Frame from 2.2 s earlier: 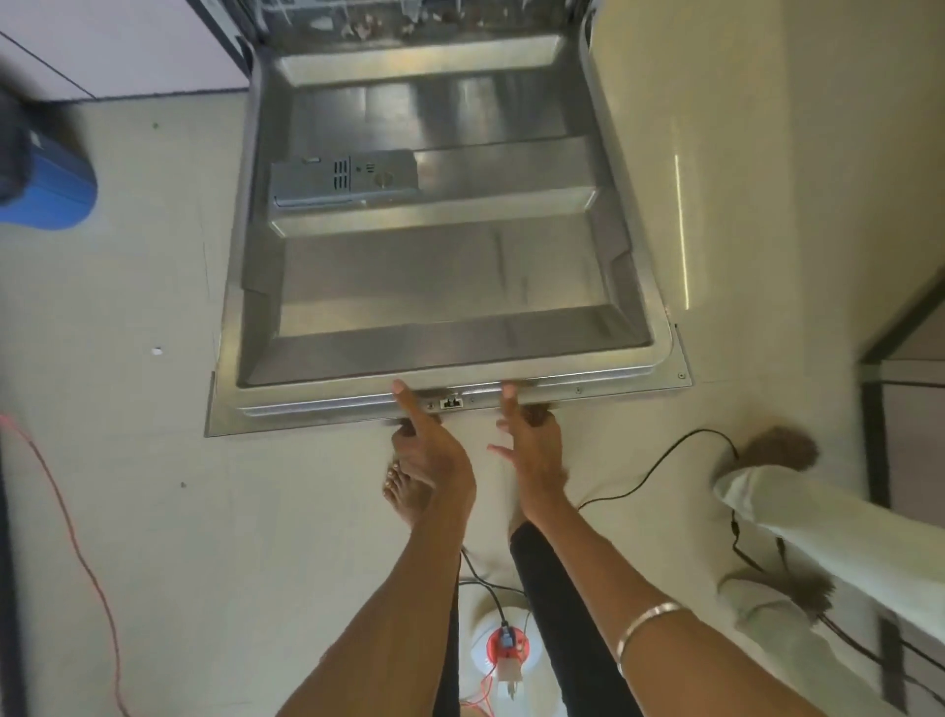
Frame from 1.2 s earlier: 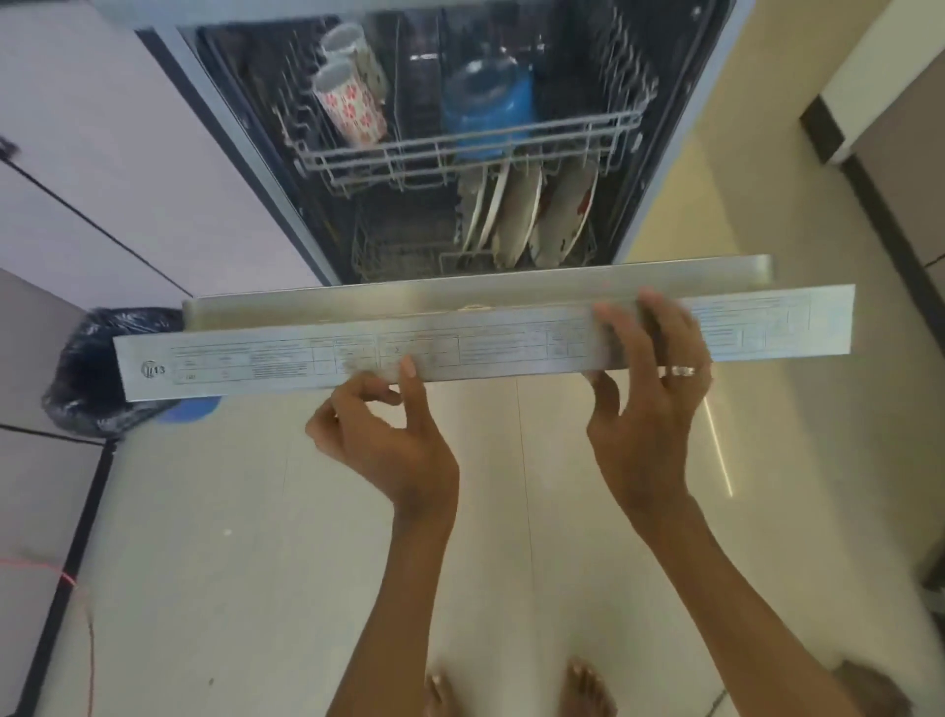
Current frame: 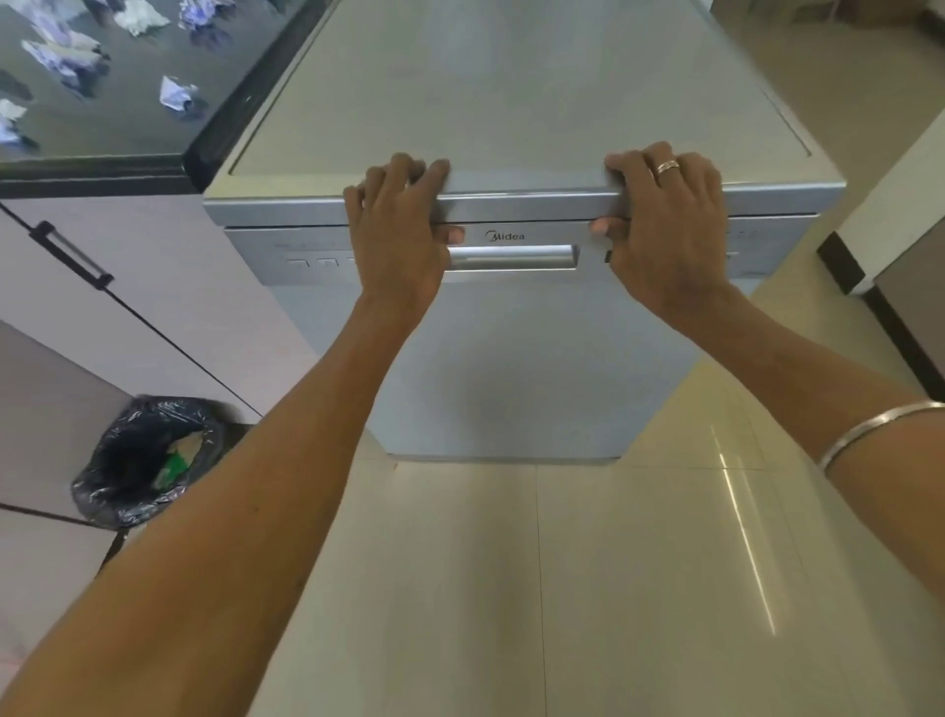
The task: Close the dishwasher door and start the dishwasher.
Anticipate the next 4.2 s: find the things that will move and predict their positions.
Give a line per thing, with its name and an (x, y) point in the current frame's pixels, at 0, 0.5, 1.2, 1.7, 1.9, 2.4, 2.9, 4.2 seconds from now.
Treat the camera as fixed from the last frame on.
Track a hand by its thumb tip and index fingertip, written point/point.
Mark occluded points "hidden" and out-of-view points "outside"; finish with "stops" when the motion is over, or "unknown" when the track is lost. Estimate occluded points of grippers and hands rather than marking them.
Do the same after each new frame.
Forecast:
silver dishwasher door: (505, 340) (507, 343) (499, 371) stops
left hand: (448, 228)/(440, 172) (469, 259)/(437, 168) (452, 173)/(436, 152) (418, 150)/(415, 163) (425, 134)/(416, 178) (383, 27)/(392, 52) outside outside
right hand: (607, 216)/(623, 171) (626, 196)/(630, 154) (619, 181)/(629, 134) (617, 157)/(622, 160) (603, 142)/(607, 158) (553, 33)/(548, 59) outside outside

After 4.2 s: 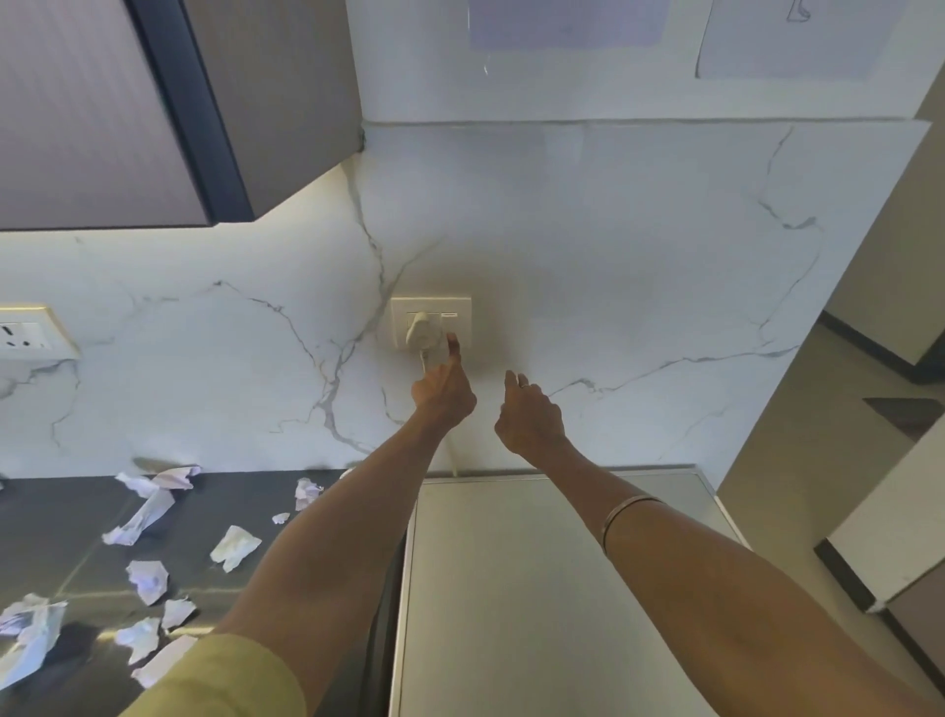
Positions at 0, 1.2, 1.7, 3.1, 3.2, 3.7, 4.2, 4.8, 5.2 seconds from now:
left hand: (458, 393)/(449, 333) (446, 453)/(431, 441) (436, 570)/(424, 549) outside outside outside outside outside outside
right hand: (510, 414)/(514, 377) (531, 441)/(534, 428) (557, 556)/(557, 528) outside outside outside outside outside outside

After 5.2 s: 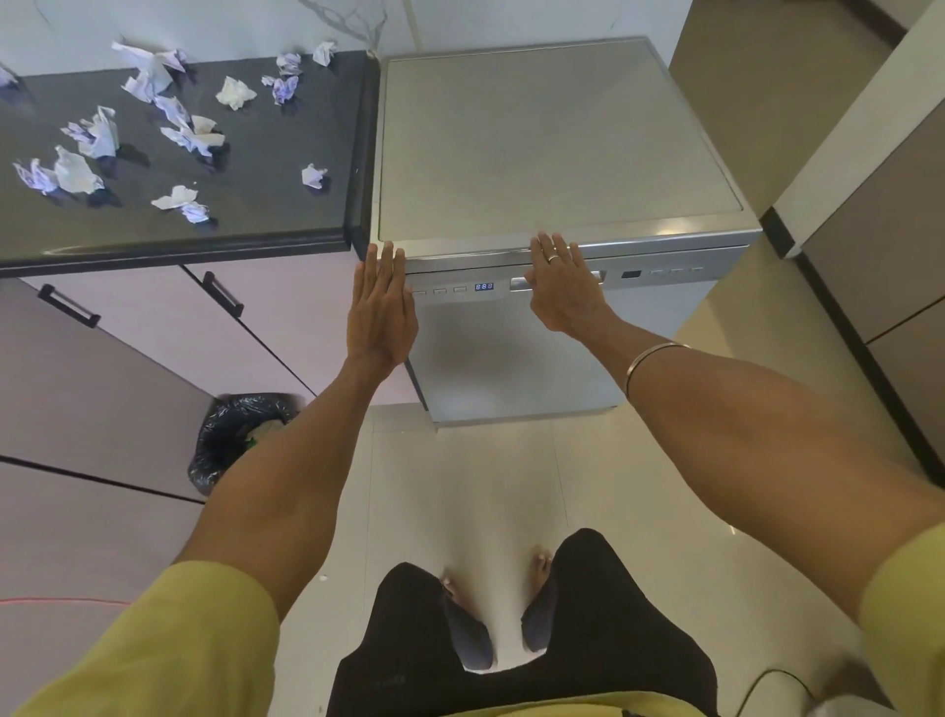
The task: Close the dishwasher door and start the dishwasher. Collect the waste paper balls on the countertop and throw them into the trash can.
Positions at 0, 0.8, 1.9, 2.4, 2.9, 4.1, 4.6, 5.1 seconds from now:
small crumpled paper ball: (314, 176) (314, 176) (314, 176) (314, 176) (314, 176) (181, 165) (141, 178) hidden
small lilac-white paper ball: (195, 213) (195, 213) (195, 213) (195, 213) (195, 213) (195, 213) (195, 213) (186, 194)
left hand: (403, 285)/(394, 252) (407, 266)/(392, 234) (306, 252)/(291, 230) (153, 253)/(136, 234) (126, 211)/(119, 208) (84, 173)/(118, 194) (85, 191)/(121, 215) (94, 192)/(127, 203)
right hand: (538, 274)/(542, 237) (539, 264)/(546, 223) (428, 241)/(437, 205) (304, 207)/(313, 187) (292, 164)/(304, 141) (158, 141)/(154, 141) (117, 168)/(115, 171) (179, 207)/(173, 202)

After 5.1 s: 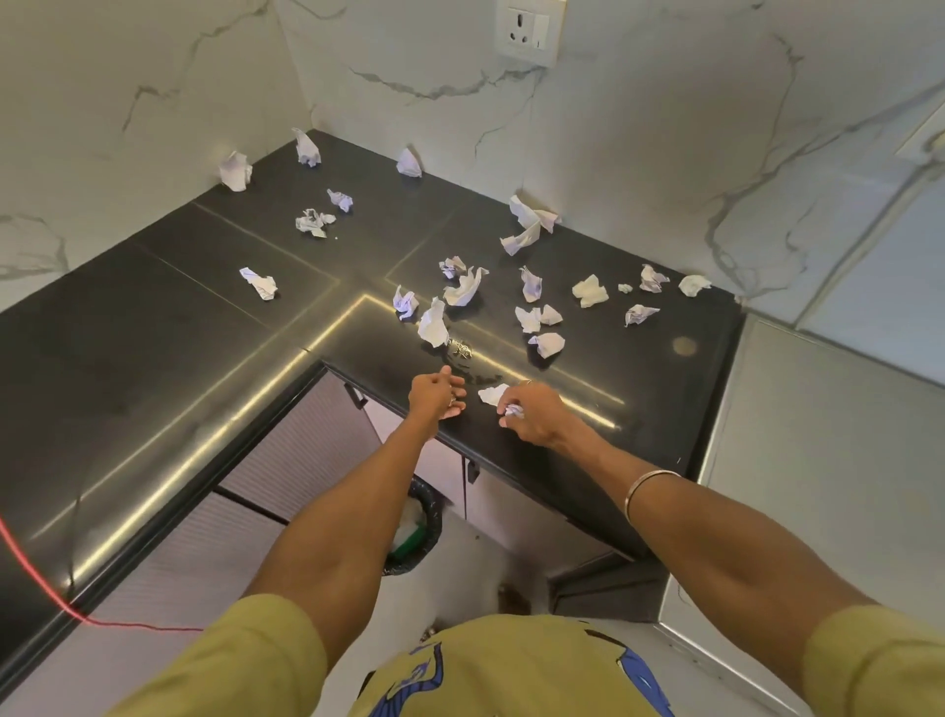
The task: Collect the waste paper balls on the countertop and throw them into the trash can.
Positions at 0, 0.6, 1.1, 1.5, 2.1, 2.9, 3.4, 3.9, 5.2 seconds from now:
small crumpled paper ball: hidden hidden (436, 374) (421, 367) (402, 349) (380, 327) (389, 330) (398, 332) (453, 335)
small lilac-white paper ball: (514, 411) (444, 388) hidden hidden hidden hidden hidden hidden hidden
flat crumpled white paper: (493, 393) (498, 392) (502, 392) (458, 354) hidden hidden hidden hidden hidden
crumpled white paper ball: (433, 324) (433, 324) (433, 324) (433, 324) (434, 307) (434, 329) (401, 323) hidden hidden
large crumpled paper ball: (465, 288) (465, 288) (465, 288) (465, 288) (465, 288) (465, 288) (465, 288) (465, 291) (451, 306)
left hand: (445, 369)/(462, 387) (432, 358)/(450, 371) (421, 346)/(451, 349) (416, 339)/(433, 347) (391, 337)/(398, 331) (388, 299)/(382, 315) (400, 283)/(411, 297) (401, 308)/(402, 314) (448, 289)/(467, 304)
right hand: (503, 425)/(500, 415) (448, 414)/(446, 368) (500, 398)/(499, 394) (455, 347)/(456, 343) (388, 340)/(389, 326) (421, 332)/(430, 317) (391, 315)/(386, 314) (467, 299)/(464, 273) (445, 321)/(456, 314)

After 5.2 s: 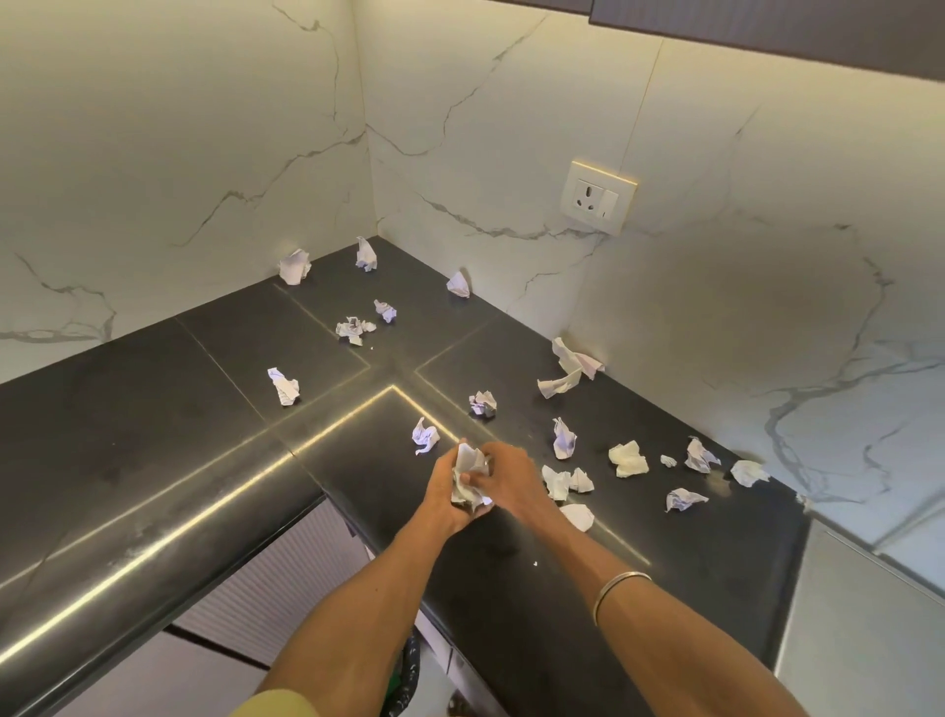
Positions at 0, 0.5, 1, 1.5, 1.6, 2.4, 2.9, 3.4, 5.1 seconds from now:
small crumpled paper ball: (468, 491) (515, 502) (512, 490) (515, 487) (510, 485) (510, 472) (513, 475) (513, 485) hidden
crumpled white paper scrap: (557, 482) (555, 486) (553, 490) (532, 458) (514, 467) hidden hidden hidden hidden
small white paper scrap: (582, 480) (582, 480) (582, 480) (582, 480) (582, 480) (578, 480) (596, 496) hidden hidden
folded white paper ball: (577, 516) (577, 516) (577, 516) (577, 516) (577, 516) (577, 516) (577, 516) (568, 534) hidden
left hand: (471, 442)/(489, 462) (529, 481)/(530, 484) (525, 473)/(522, 473) (517, 461)/(527, 466) (514, 455)/(526, 462) (514, 462)/(513, 466) (516, 463)/(515, 467) (520, 470)/(520, 473) unknown
right hand: (462, 477)/(476, 468) (509, 497)/(526, 483) (561, 500)/(554, 502) (529, 462)/(532, 455) (508, 481)/(513, 473) (582, 481)/(575, 466) (583, 494)/(586, 493) (559, 567)/(566, 520) unknown

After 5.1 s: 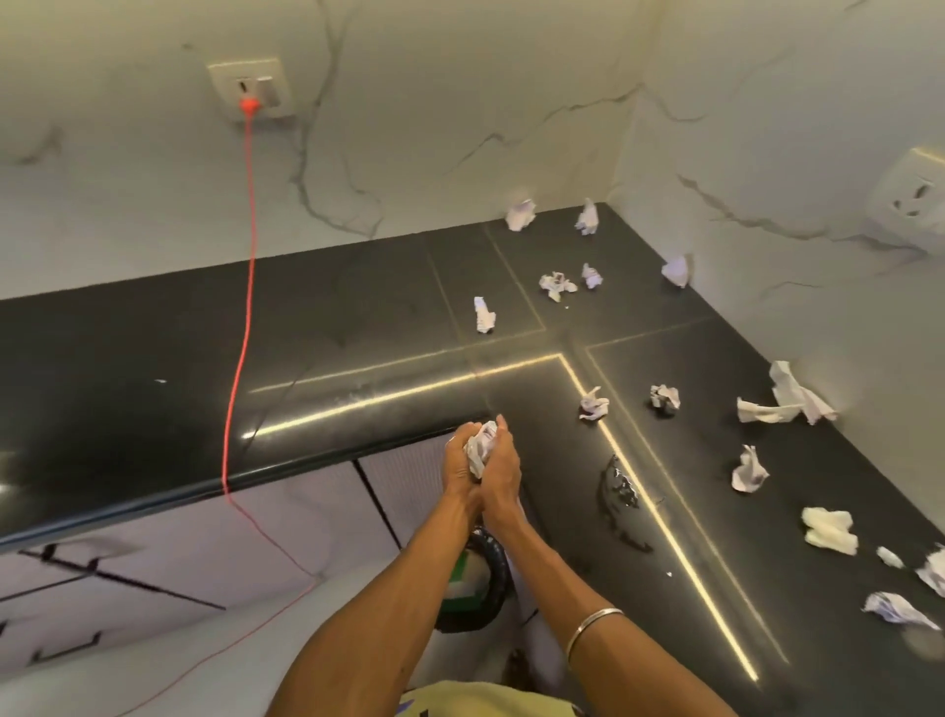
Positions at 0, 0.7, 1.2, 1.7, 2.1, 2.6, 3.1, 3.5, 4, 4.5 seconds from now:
small crumpled paper ball: hidden hidden (420, 545) (448, 575) (448, 565) hidden hidden hidden hidden hidden

